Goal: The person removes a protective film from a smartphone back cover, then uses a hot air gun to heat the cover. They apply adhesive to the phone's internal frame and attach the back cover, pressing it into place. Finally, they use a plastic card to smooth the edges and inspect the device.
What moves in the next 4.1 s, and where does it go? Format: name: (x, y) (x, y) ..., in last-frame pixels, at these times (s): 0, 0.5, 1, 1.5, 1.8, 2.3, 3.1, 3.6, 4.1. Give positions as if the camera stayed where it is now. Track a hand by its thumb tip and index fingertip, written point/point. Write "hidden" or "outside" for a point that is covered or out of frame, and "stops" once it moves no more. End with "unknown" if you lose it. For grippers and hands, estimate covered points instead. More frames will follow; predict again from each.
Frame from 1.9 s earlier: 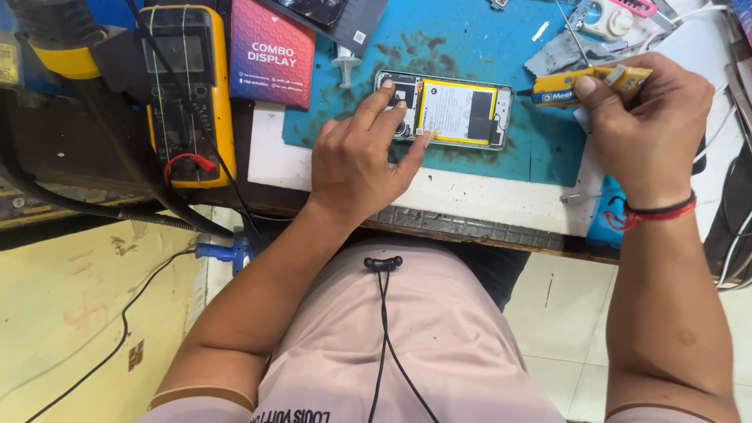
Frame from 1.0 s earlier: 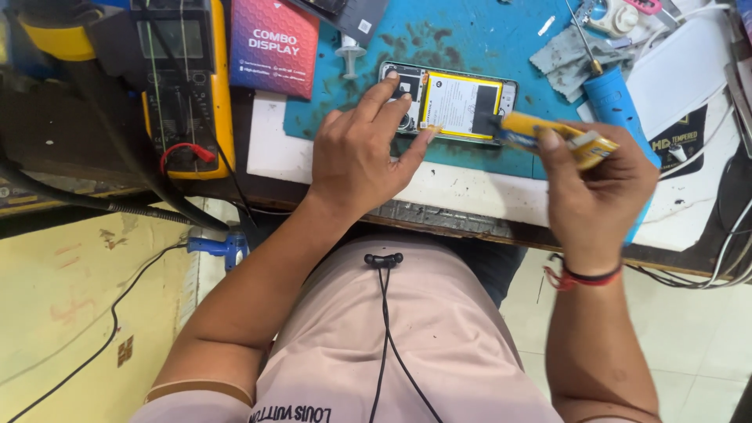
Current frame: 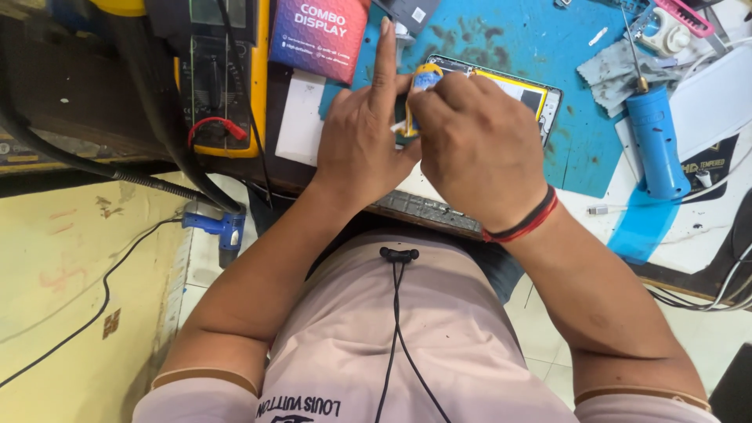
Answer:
yellow glue tube: (422, 92) (420, 142) (469, 170) (544, 190) (569, 190) (521, 140) (479, 142) (464, 136) (468, 131)
left hand: (427, 136)/(379, 28) (438, 142)/(400, 35) (451, 168)/(440, 80) (457, 167)/(440, 80) (455, 168)/(437, 82) (448, 160)/(417, 47) stops
right hand: (428, 124)/(419, 108) (430, 177)/(411, 147) (484, 201)/(470, 168) (554, 220)/(552, 192) (577, 196)/(586, 191) (523, 144)/(539, 133) (474, 139)/(486, 140) (461, 135)/(473, 135) (462, 125)/(478, 128)

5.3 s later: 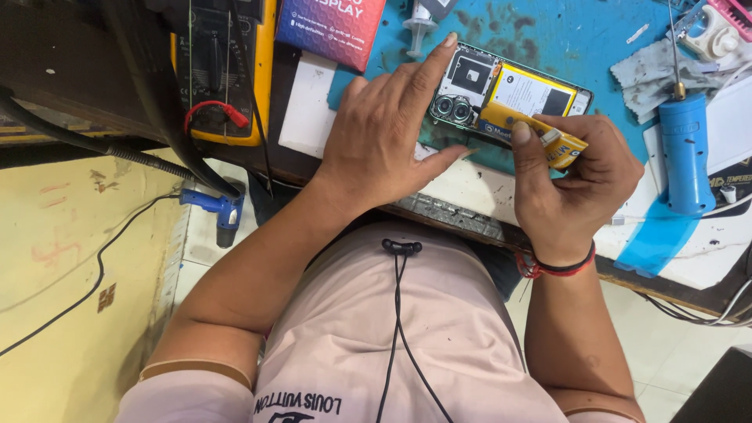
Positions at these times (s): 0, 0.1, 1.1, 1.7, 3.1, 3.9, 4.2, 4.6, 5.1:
yellow glue tube: (529, 133) (529, 133) (513, 145) (621, 108) hidden outside outside outside outside
small white glue cap: (638, 33) (638, 33) (638, 33) (638, 33) (638, 33) (632, 37) (617, 36) stops
stained grey cloth: (654, 76) (654, 76) (654, 76) (654, 76) (654, 76) hidden hidden hidden (636, 68)
left hand: (464, 158)/(443, 40) (463, 158)/(443, 39) (459, 156)/(446, 37) (462, 168)/(448, 88) unknown
right hand: (519, 122)/(539, 129) (520, 124)/(540, 132) (509, 137)/(524, 147) (617, 144)/(636, 110) outside (646, 50)/(658, 38) (633, 49)/(641, 39) (634, 46)/(642, 38) (695, 46)/(711, 25)

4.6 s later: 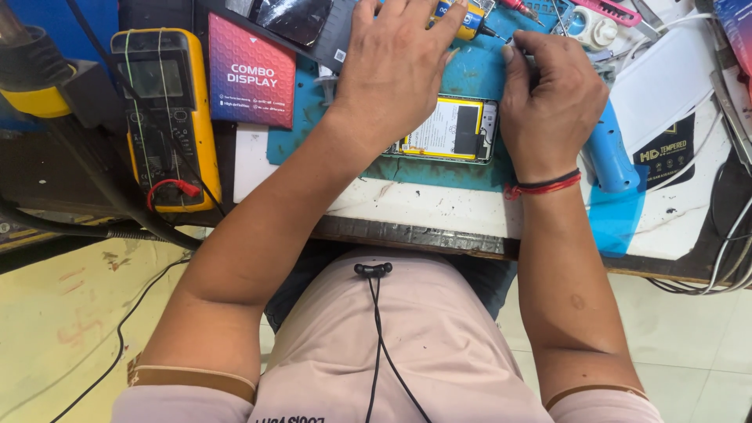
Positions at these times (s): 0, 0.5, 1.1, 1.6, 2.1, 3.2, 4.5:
yellow glue tube: (456, 16) (463, 14) (440, 14) stops
stained grey cloth: hidden (531, 68) (563, 71) (445, 119) (387, 104) hidden (611, 63)
left hand: (450, 54)/outside (447, 60)/outside (383, 200)/(384, 181) (362, 180)/(357, 159) stops
right hand: (515, 51)/(518, 44) (562, 39)/(566, 20) (626, 62)/(628, 65) (470, 80)/(484, 90) (403, 136)/(386, 124) (426, 122)/(430, 114) (499, 181)/(516, 184)

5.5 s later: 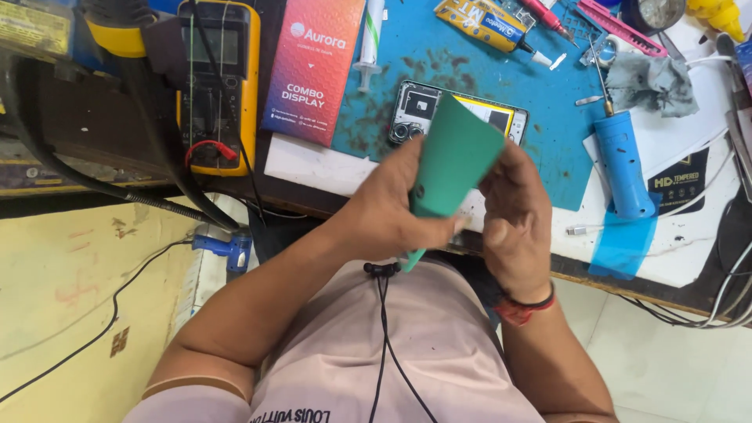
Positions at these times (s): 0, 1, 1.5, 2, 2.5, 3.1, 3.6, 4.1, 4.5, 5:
green phone back cover with black inner side: (450, 170) (491, 197) (486, 204) (487, 201) (486, 202) (494, 203) (457, 224) (466, 242) (454, 234) (456, 240)
left hand: (460, 226)/(467, 165) (478, 277)/(472, 178) (462, 243)/(462, 212) (461, 238)/(462, 211) (460, 237)/(457, 213) (462, 221)/(443, 201) (429, 228)/(442, 197) (451, 245)/(451, 211) (420, 234)/(428, 208) (426, 226)/(420, 224)
right hand: (486, 234)/(481, 142) (480, 225)/(499, 134) (482, 225)/(502, 167) (488, 216)/(506, 180) (488, 216)/(505, 179) (623, 217)/(535, 142) (468, 244)/(474, 175) (460, 248)/(472, 206) (454, 257)/(461, 198) (451, 250)/(461, 221)

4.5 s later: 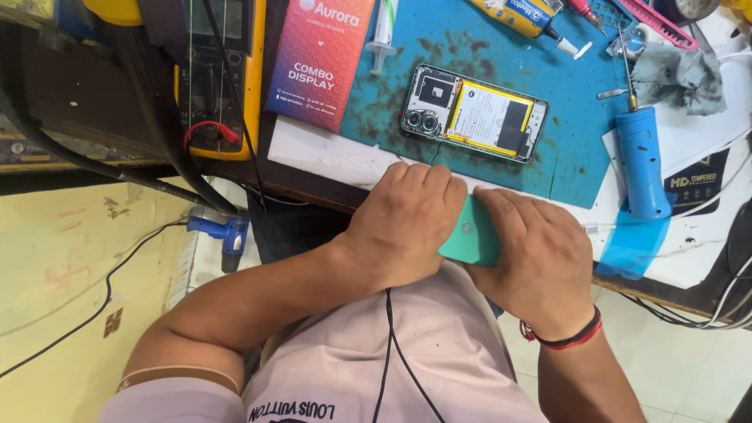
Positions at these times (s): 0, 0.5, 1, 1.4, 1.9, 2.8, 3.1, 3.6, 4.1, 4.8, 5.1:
green phone back cover with black inner side: (469, 230) (468, 237) (470, 220) (523, 162) (470, 126) (465, 110) (464, 110) (477, 113) (476, 111) (462, 109) (473, 111)
left hand: (432, 228)/(443, 202) (437, 220)/(431, 218) (438, 215)/(447, 190) (460, 239)/(448, 117) (423, 180)/(493, 204) (412, 163)/(404, 129) (411, 162)/(405, 131) (410, 159)/(406, 130) (410, 155)/(406, 120) (418, 115)/outside (410, 104)/(449, 20)
right hand: (465, 254)/(479, 194) (462, 245)/(476, 216) (458, 247)/(484, 181) (480, 230)/(537, 144) (452, 176)/(490, 104) (444, 160)/(452, 100) (445, 151)/(452, 100) (440, 145)/(424, 113) (429, 137)/(431, 94) (432, 140)/(450, 68) (458, 144)/(483, 78)

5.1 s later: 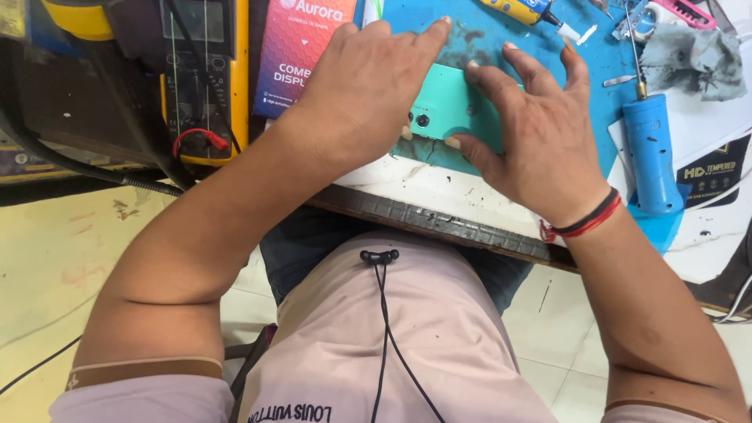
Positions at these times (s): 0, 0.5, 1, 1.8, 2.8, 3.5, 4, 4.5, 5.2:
left hand: (403, 102)/(439, 13) (409, 106)/(438, 20) (406, 123)/(436, 23) (420, 175)/(409, 110) (410, 163)/(404, 114) (408, 163)/(408, 120) (408, 157)/(412, 118) (404, 127)/(426, 66) (447, 130)/(463, 40)
right hand: (454, 142)/(478, 73) (516, 157)/(542, 90) (524, 153)/(528, 146) (430, 173)/(456, 104) (425, 179)/(450, 110) (425, 179)/(451, 109) (426, 155)/(423, 113) (459, 143)/(447, 102) (532, 169)/(571, 134)

